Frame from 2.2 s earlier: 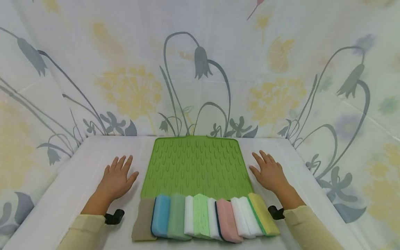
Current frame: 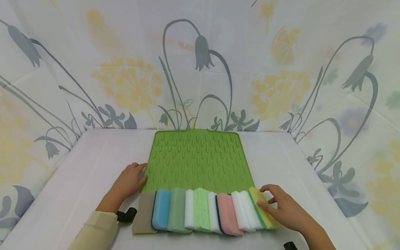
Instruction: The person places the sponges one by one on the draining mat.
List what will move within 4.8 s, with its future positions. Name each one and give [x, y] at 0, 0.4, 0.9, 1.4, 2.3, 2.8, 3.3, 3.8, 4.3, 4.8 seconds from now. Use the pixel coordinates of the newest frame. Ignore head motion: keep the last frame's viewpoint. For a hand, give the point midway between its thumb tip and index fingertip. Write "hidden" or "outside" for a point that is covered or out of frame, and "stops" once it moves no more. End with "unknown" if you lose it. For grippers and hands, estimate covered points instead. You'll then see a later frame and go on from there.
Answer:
yellow and green sponge: [262, 208] [262, 209] [262, 206] [260, 196] [241, 174] [229, 161] [215, 153] [201, 145] [191, 141] [182, 140]
right hand: [259, 195] [258, 200] [257, 197] [254, 187] [237, 168] [226, 157] [212, 150] [199, 141] [190, 137] [182, 136]

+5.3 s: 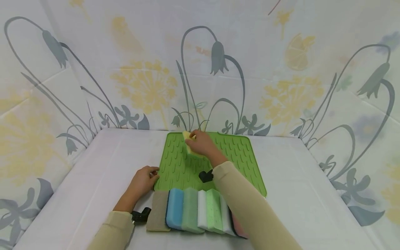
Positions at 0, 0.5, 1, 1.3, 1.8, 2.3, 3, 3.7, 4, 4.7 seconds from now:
yellow and green sponge: [189, 143] [183, 145] [178, 146] [176, 147] stops
right hand: [190, 138] [183, 139] [180, 139] [178, 140] [175, 147] [175, 147] [181, 144] [192, 150] [199, 156] [214, 168]

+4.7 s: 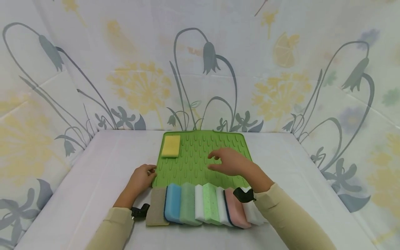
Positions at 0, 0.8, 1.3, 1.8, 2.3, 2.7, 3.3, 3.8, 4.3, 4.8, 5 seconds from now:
white sponge: [262, 218] [262, 218] [262, 218] [262, 218] [261, 204] [260, 205] [259, 197] [252, 185] [239, 177] [225, 171] [219, 171]
right hand: [210, 163] [235, 178] [250, 187] [255, 198] [257, 202] [257, 201] [258, 194] [251, 183] [239, 174] [225, 170] [220, 169]

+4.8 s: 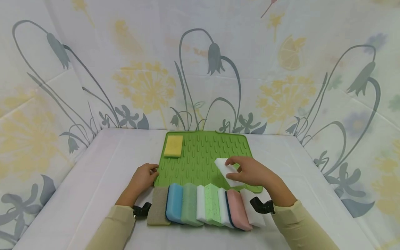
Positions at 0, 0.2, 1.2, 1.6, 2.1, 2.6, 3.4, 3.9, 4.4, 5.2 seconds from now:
white sponge: [229, 172] [223, 171] [203, 166] [197, 167] [188, 167] [181, 167] [174, 167] [169, 172] [168, 173] [169, 170]
right hand: [227, 171] [222, 170] [201, 165] [194, 165] [185, 165] [179, 164] [172, 164] [174, 168] [173, 168] [174, 163]

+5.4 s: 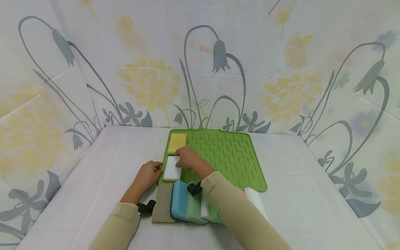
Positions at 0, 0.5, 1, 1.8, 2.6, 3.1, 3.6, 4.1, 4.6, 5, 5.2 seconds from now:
white sponge: [256, 199] [256, 199] [256, 199] [256, 199] [256, 199] [256, 199] [256, 199] [267, 209] [269, 208] [267, 201] [265, 196]
right hand: [178, 160] [181, 158] [188, 159] [207, 174] [237, 181] [251, 185] [251, 191] [251, 194] [252, 192] [253, 187] [252, 183]

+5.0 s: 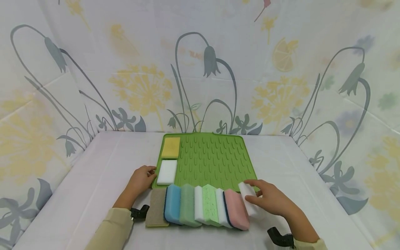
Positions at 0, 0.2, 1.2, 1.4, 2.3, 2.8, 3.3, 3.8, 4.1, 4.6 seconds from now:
white sponge: [249, 199] [248, 194] [236, 177] [233, 175] [221, 164] [212, 159] [207, 154] [202, 149] [199, 149] [195, 147]
right hand: [245, 188] [245, 184] [232, 169] [230, 168] [218, 155] [209, 151] [205, 146] [200, 142] [198, 142] [194, 141]

